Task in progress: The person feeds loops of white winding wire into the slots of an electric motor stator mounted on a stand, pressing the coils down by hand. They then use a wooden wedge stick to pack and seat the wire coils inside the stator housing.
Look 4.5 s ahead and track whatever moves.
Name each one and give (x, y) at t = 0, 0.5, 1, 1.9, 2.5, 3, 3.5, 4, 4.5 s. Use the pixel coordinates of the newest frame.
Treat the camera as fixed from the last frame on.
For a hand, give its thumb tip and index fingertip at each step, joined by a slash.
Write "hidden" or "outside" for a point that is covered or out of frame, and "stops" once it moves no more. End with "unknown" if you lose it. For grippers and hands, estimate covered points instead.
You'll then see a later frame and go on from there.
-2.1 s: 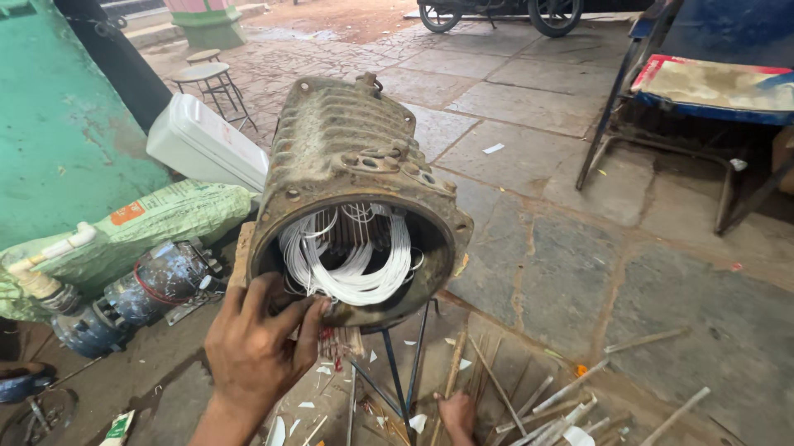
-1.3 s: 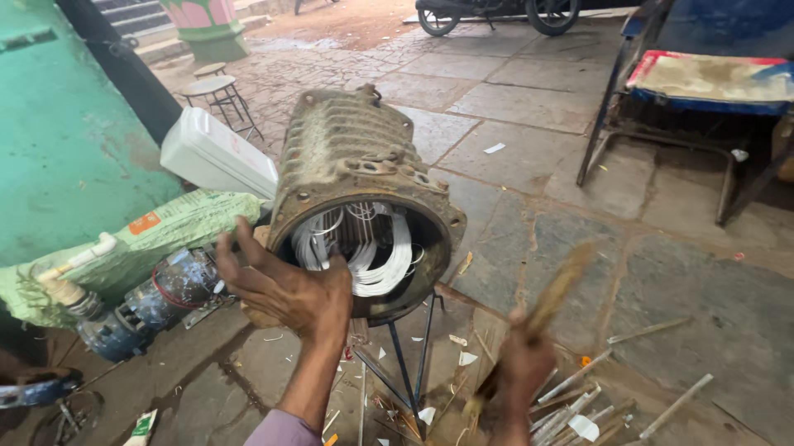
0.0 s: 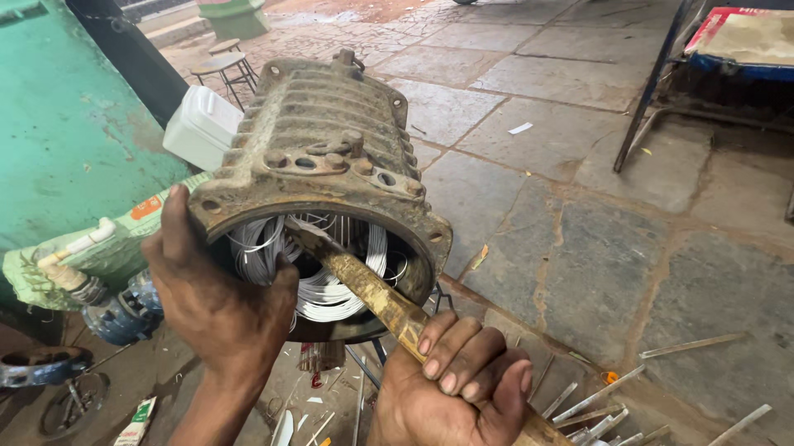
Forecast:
flat wooden wedge stick: (434, 344) (432, 348) (423, 350) (421, 345) (392, 322) (443, 352) (472, 312) (490, 317) (426, 313)
white winding wire coil: (310, 282) (311, 283) (311, 282) (311, 281) (285, 256) (309, 286) (323, 273) (323, 275) (310, 276)
left hand: (285, 264)/(175, 201) (282, 266)/(167, 197) (289, 258)/(168, 201) (281, 266)/(164, 197) (284, 266)/(172, 195) (264, 276)/(193, 245) (303, 329)/(281, 272) (287, 301)/(288, 260) (288, 308)/(290, 261)
right hand: (535, 370)/(469, 403) (542, 372)/(474, 402) (531, 386)/(464, 416) (525, 374)/(463, 403) (405, 274)/(378, 298) (527, 340)/(479, 369) (521, 333)/(449, 291) (571, 315)/(488, 335) (462, 272)/(403, 288)

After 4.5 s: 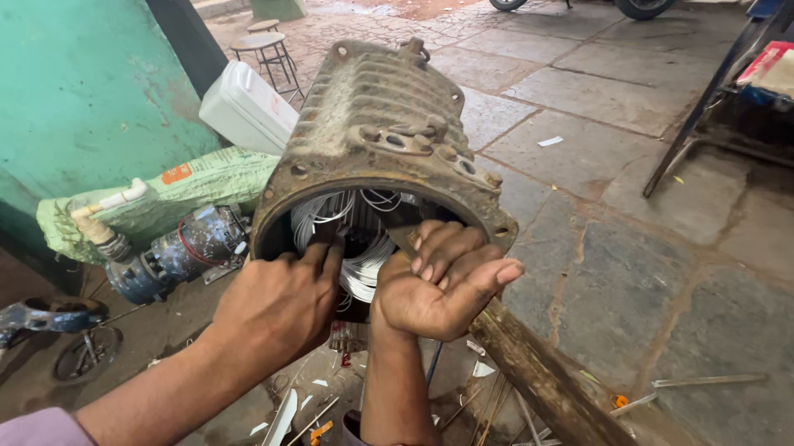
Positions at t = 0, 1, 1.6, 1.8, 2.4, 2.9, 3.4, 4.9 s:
flat wooden wedge stick: (478, 310) (478, 307) (510, 354) (534, 358) (480, 312) (471, 361) (519, 357) (458, 321)
white winding wire coil: (350, 260) (350, 261) (365, 260) (363, 259) (353, 259) (364, 258) (367, 262) (340, 251)
left hand: (327, 288)/(332, 242) (327, 288)/(330, 240) (328, 298)/(327, 242) (330, 291)/(329, 240) (326, 303)/(331, 239) (326, 302)/(335, 238) (329, 281)/(339, 237) (296, 282)/(331, 236)
right hand: (521, 274)/(455, 282) (525, 267)/(463, 285) (595, 340)/(514, 364) (641, 359)/(547, 388) (534, 278)/(469, 295) (567, 361)/(490, 380) (628, 387)/(531, 396) (505, 302)/(442, 301)

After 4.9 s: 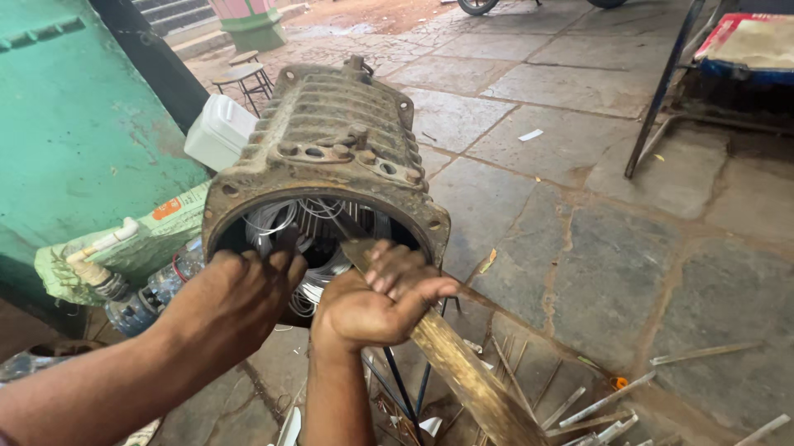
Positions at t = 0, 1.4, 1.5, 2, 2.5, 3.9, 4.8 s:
flat wooden wedge stick: (416, 316) (418, 292) (420, 295) (429, 287) (452, 319) (472, 353) (469, 345)
white winding wire coil: (308, 263) (311, 258) (310, 257) (316, 257) (332, 268) stops
left hand: (266, 297)/(297, 250) (286, 307)/(299, 263) (287, 306)/(303, 259) (288, 311)/(292, 270) (295, 306)/(304, 254) (314, 319)/(289, 276) (294, 304)/(304, 251)
right hand: (458, 292)/(400, 298) (442, 252)/(396, 265) (448, 254)/(397, 266) (450, 242)/(408, 259) (513, 302)/(443, 318) (563, 354)/(477, 379) (545, 337)/(481, 362)

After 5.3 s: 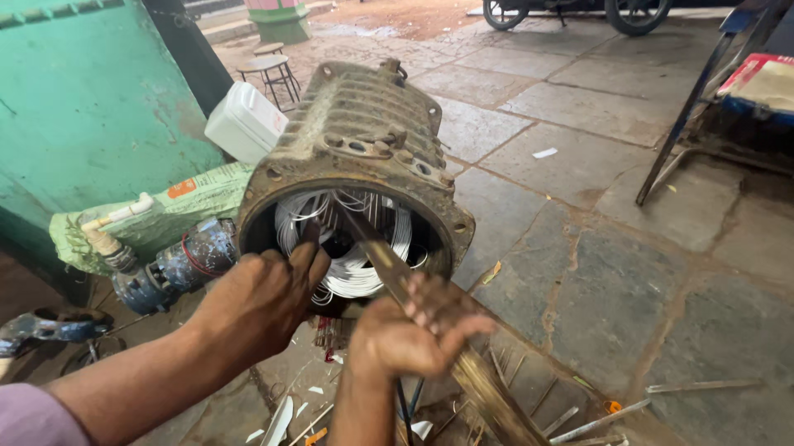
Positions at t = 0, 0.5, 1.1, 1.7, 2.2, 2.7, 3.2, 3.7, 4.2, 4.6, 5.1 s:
flat wooden wedge stick: (447, 334) (451, 338) (456, 330) (441, 293) (456, 312) (501, 347) (478, 328) (492, 346) (481, 322) (489, 318) (502, 337)
left hand: (304, 308)/(315, 245) (293, 300)/(312, 246) (297, 299)/(320, 239) (291, 311)/(316, 249) (301, 307)/(313, 249) (305, 296)/(319, 243) (306, 296)/(311, 241) (311, 300)/(308, 243) (317, 317)/(314, 247) (311, 301)/(309, 242) (313, 319)/(313, 245)
right hand: (495, 330)/(434, 330) (522, 332)/(463, 354) (504, 312)/(440, 316) (474, 256)/(426, 269) (507, 279)/(449, 303) (571, 334)/(511, 355) (539, 304)/(480, 327) (571, 329)/(505, 352) (542, 304)/(483, 315) (551, 294)/(498, 307) (578, 321)/(519, 342)

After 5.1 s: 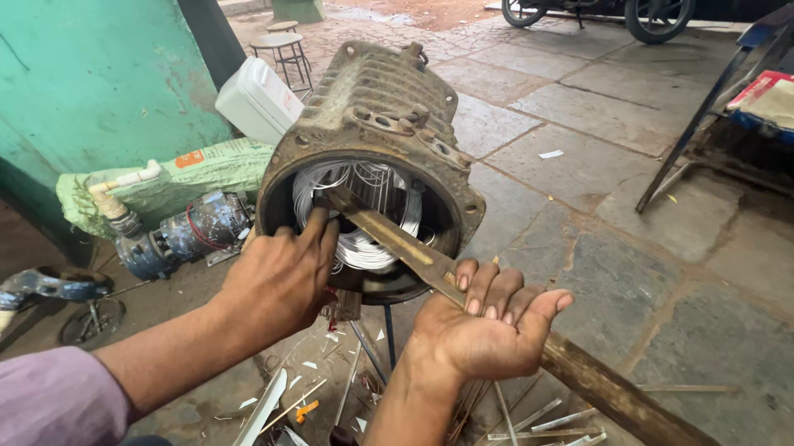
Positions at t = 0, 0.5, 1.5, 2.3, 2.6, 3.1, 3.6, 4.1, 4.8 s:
flat wooden wedge stick: (502, 317) (530, 325) (494, 294) (491, 324) (452, 283) (439, 279) (445, 273) (465, 308) (442, 277)
white winding wire coil: (356, 237) (357, 237) (356, 243) (358, 244) (348, 238) (341, 232) (341, 232) (353, 240) (342, 232)
left hand: (321, 290)/(326, 219) (327, 258)/(325, 227) (321, 248)/(320, 218) (316, 253)/(314, 219) (307, 252)/(325, 216) (311, 252)/(322, 213) stops
right hand: (576, 306)/(518, 322) (610, 321)/(542, 336) (559, 274)/(498, 293) (564, 338)/(486, 347) (492, 259)/(436, 264) (473, 243)/(425, 247) (483, 248)/(433, 250) (519, 296)/(463, 307) (477, 249)/(427, 254)

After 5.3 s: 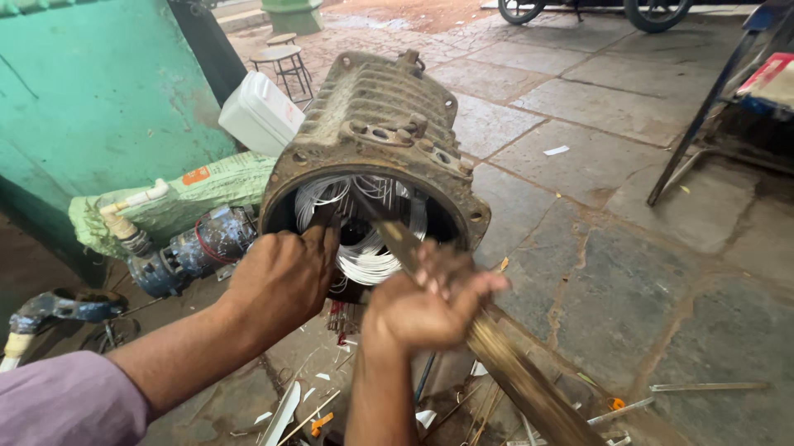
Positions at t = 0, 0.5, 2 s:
flat wooden wedge stick: (459, 310) (482, 335) (452, 294)
right hand: (510, 289)/(457, 297) (553, 334)/(492, 345) (492, 264)/(436, 264)

